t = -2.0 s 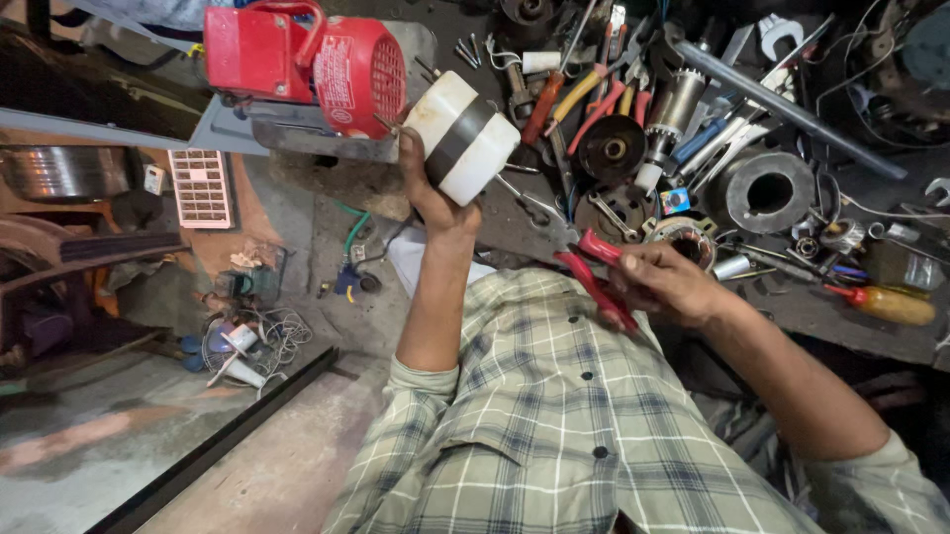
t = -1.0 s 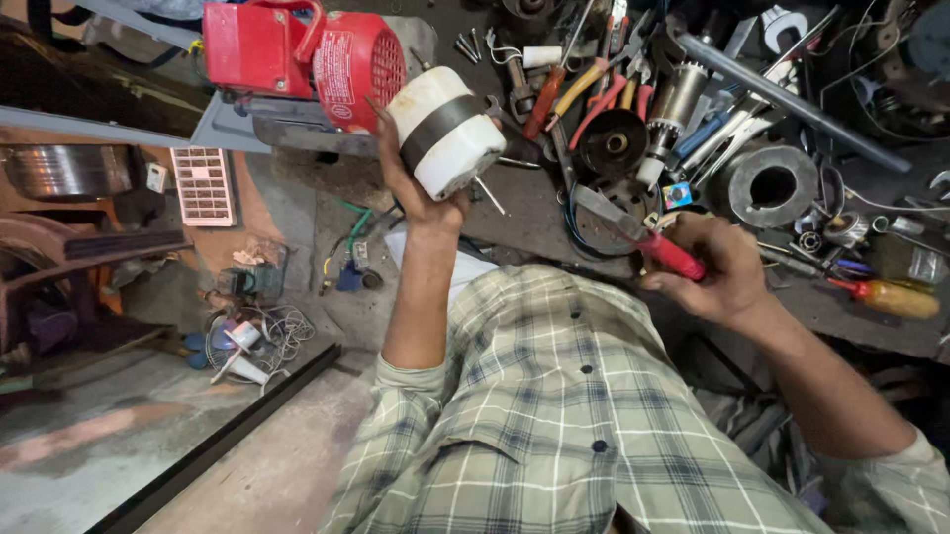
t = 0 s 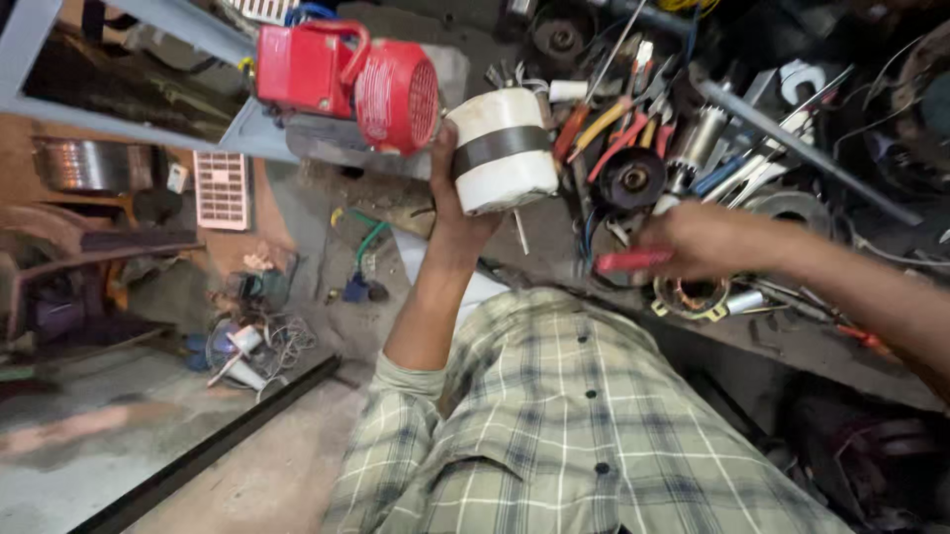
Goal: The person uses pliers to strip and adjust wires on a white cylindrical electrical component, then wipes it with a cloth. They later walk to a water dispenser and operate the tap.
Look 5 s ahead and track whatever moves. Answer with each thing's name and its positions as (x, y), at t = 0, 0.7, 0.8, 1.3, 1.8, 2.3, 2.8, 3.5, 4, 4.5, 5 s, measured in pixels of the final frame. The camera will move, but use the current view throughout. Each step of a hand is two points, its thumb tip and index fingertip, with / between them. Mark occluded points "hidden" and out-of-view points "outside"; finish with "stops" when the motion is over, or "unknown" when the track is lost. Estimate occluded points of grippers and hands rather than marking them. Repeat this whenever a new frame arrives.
white cylindrical motor with black band: (502, 150) (491, 148) (489, 144) (508, 159) (498, 156) (517, 161) (525, 180) (487, 156) (486, 163) (484, 154) (477, 148)
red-handled combination pliers: (616, 263) (616, 270) (606, 274) (600, 278) (602, 269) (651, 288) (622, 254) (600, 269) (592, 286) (606, 265) (630, 210)
left hand: (437, 131)/(498, 108) (442, 136)/(468, 113) (442, 134)/(466, 111) (462, 150)/(485, 124) (450, 151)/(465, 116) (458, 135)/(493, 115) (477, 154)/(509, 135) (430, 150)/(451, 120) (424, 165)/(462, 126) (425, 143)/(455, 119) (405, 146)/(496, 102)
right hand: (639, 279)/(627, 259) (621, 308)/(645, 303) (616, 318)/(632, 302) (622, 315)/(618, 316) (607, 313)/(640, 306) (667, 312)/(691, 277) (642, 284)/(670, 271) (613, 305)/(623, 303) (631, 291)/(640, 318) (630, 308)/(623, 306) (602, 260)/(612, 215)

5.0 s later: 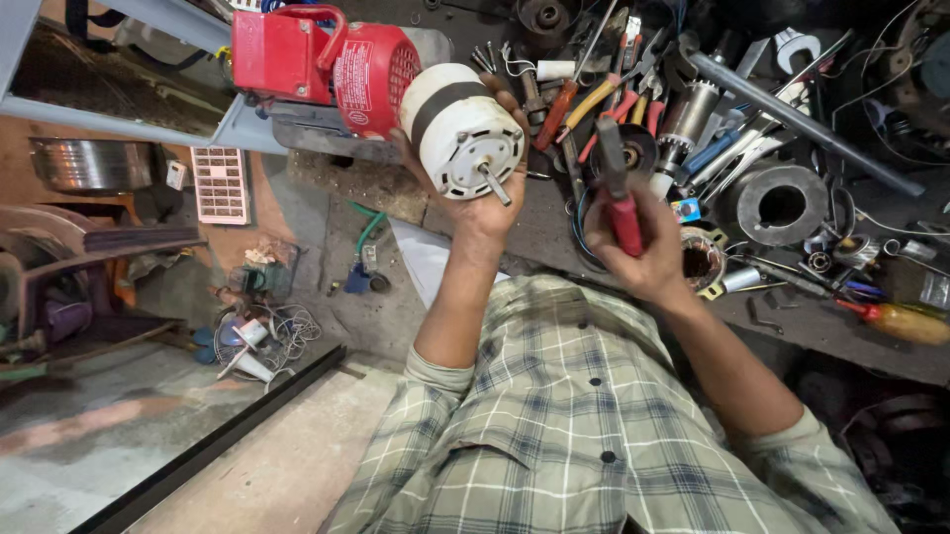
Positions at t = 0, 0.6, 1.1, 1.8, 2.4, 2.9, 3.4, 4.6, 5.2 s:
red-handled combination pliers: (619, 190) (565, 219) (581, 229) (570, 249) (582, 252) (580, 247) (575, 267) (625, 212) (562, 213)
left hand: (387, 132)/(478, 84) (403, 126)/(478, 79) (376, 129)/(435, 74) (385, 132)/(447, 79) (385, 130)/(440, 79) (401, 134)/(434, 93) (400, 138)/(465, 83) (362, 143)/(458, 78) (373, 122)/(466, 64)
right hand: (592, 242)/(602, 196) (558, 247)/(556, 225) (592, 265)/(610, 242) (585, 295)/(579, 288) (594, 295)/(582, 289) (590, 284)/(584, 280) (616, 283)/(614, 297) (607, 261)/(619, 245) (570, 239)/(549, 255)

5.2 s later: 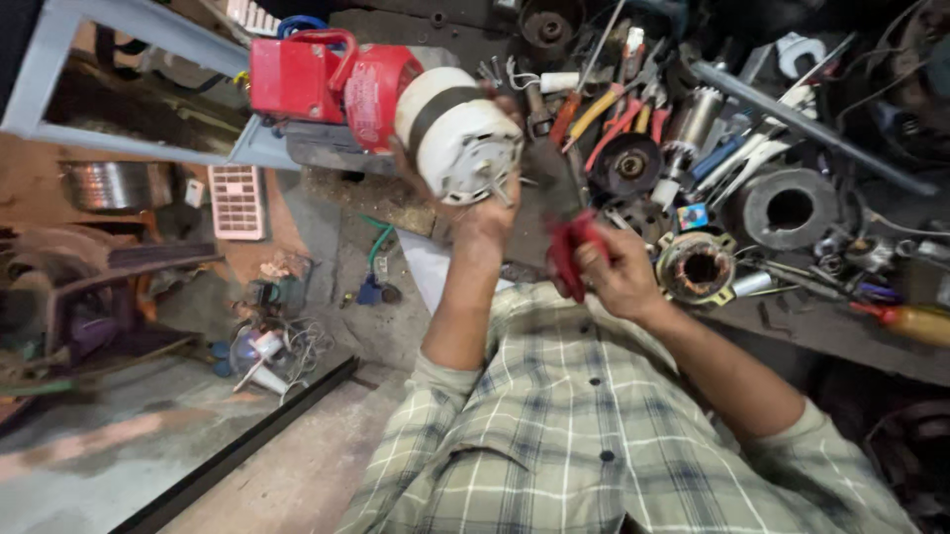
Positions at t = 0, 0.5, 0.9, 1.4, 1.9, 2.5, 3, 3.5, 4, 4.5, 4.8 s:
white cylindrical motor with black band: (457, 135) (458, 126) (468, 139) (466, 141) (468, 140) (470, 144) (464, 151) (522, 168) (520, 194) (539, 211) (545, 206)
red-handled combination pliers: (567, 223) (614, 218) (607, 249) (596, 234) (598, 233) (603, 232) (722, 196) (823, 110) stops
left hand: (382, 139)/(470, 81) (387, 129)/(443, 74) (399, 142)/(440, 102) (411, 145)/(433, 114) (417, 146)/(437, 114) (416, 147)/(423, 116) (405, 151)/(420, 121) (490, 178)/(478, 126) (466, 201)/(499, 145) (523, 237)/(515, 157) (546, 237)/(515, 157)
right hand: (576, 247)/(556, 263) (616, 258)/(630, 232) (612, 302)/(625, 275) (600, 284)/(619, 253) (599, 283)/(633, 270) (614, 283)/(626, 274) (710, 220)/(735, 204) (555, 219)/(540, 228) (551, 250)/(548, 267) (565, 261)/(553, 263) (571, 247)/(564, 242)

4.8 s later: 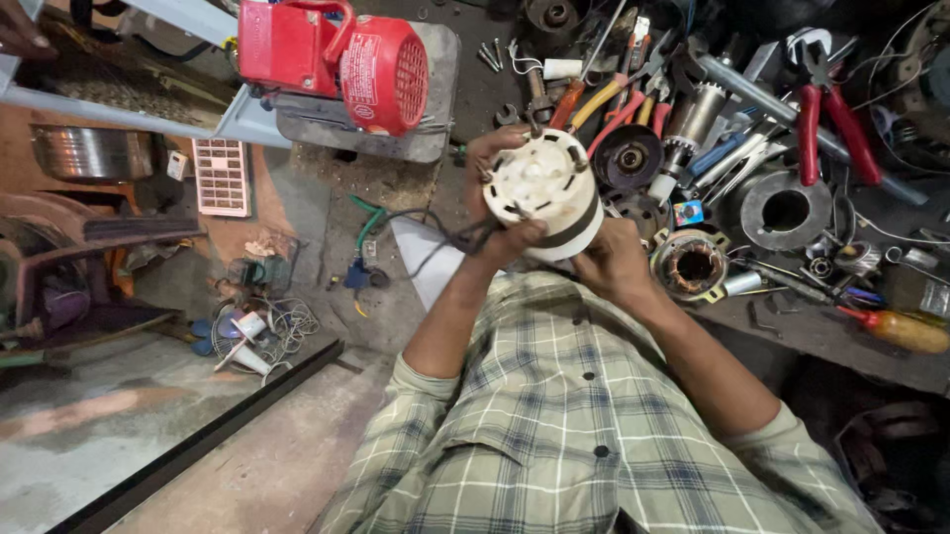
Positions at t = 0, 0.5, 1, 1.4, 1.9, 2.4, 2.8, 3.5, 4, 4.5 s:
white cylindrical motor with black band: (543, 196) (538, 206) (544, 233) (548, 224) (549, 225) (533, 199) (570, 231) (528, 260) (539, 285) (519, 223)
left hand: (544, 227)/(516, 143) (530, 238)/(515, 164) (506, 247)/(536, 149) (537, 270)/(539, 158) (539, 274)/(532, 154) (543, 249)/(489, 142) (568, 317)/(535, 174) (485, 261)/(567, 208) (502, 308)/(573, 237) (465, 197)/(512, 188)
right hand: (566, 239)/(560, 233) (566, 261)/(552, 259) (566, 292)/(549, 291) (571, 268)/(556, 254) (570, 272)/(551, 253) (571, 255)/(556, 244) (577, 265)/(568, 239) (576, 251)/(574, 252) (586, 267)/(591, 274) (750, 162)/(785, 121)

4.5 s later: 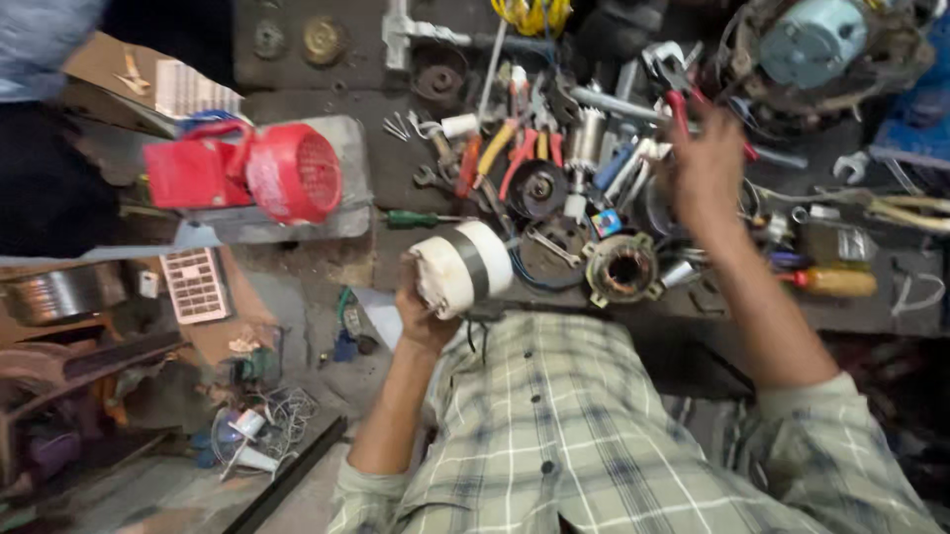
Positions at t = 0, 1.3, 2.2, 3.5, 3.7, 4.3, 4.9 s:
white cylindrical motor with black band: (462, 267) (490, 231) (484, 230) (466, 237) (505, 254) (499, 260) (530, 302)
red-handled combination pliers: (692, 107) (613, 245) (578, 227) (678, 194) (697, 206) stops
left hand: (404, 256)/(447, 237) (456, 222)/(484, 208) (446, 213)/(472, 195) (422, 231)/(450, 208) (449, 236)/(500, 207) (438, 246)/(493, 213) (503, 308)/(557, 276)
right hand: (651, 164)/(667, 122) (594, 246)/(612, 199) (572, 239)/(584, 216) (685, 230)/(700, 183) (617, 232)/(605, 196) (566, 267)/(542, 249) (586, 282)/(571, 284)

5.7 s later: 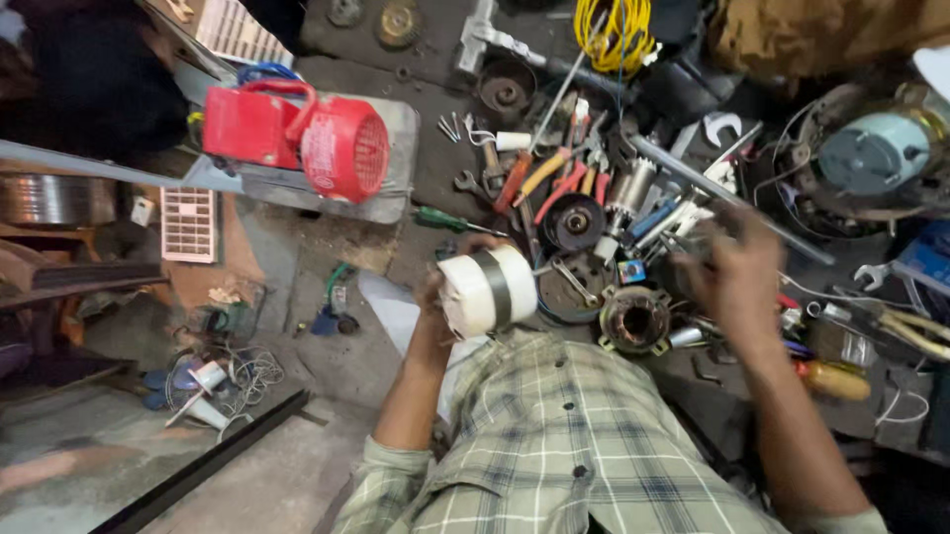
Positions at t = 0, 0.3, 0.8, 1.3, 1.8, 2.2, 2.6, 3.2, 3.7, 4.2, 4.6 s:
white cylindrical motor with black band: (487, 289) (472, 282) (460, 302) (467, 318) (473, 314) (461, 317) (466, 322) (464, 324) (472, 309) (473, 315) (484, 331)
red-handled combination pliers: (713, 274) (710, 273) (714, 267) (624, 305) (624, 308) (617, 303) (619, 306) (616, 308) (622, 284) (623, 302) (628, 326)
left hand: (431, 275)/(488, 246) (410, 264)/(482, 235) (390, 287)/(474, 270) (399, 308)/(483, 296) (407, 302)/(487, 292) (390, 301)/(472, 289) (400, 311)/(478, 296) (398, 312)/(477, 298) (412, 284)/(475, 261) (413, 287)/(483, 276) (418, 309)/(496, 307)
right hand: (677, 262)/(703, 229) (707, 295)/(740, 260) (702, 291)/(695, 277) (672, 342)/(641, 312) (658, 353)/(635, 310) (670, 336)/(659, 298) (681, 335)/(668, 303) (661, 335)/(652, 298) (682, 304)/(641, 245) (690, 316)/(640, 261) (678, 344)/(625, 294)

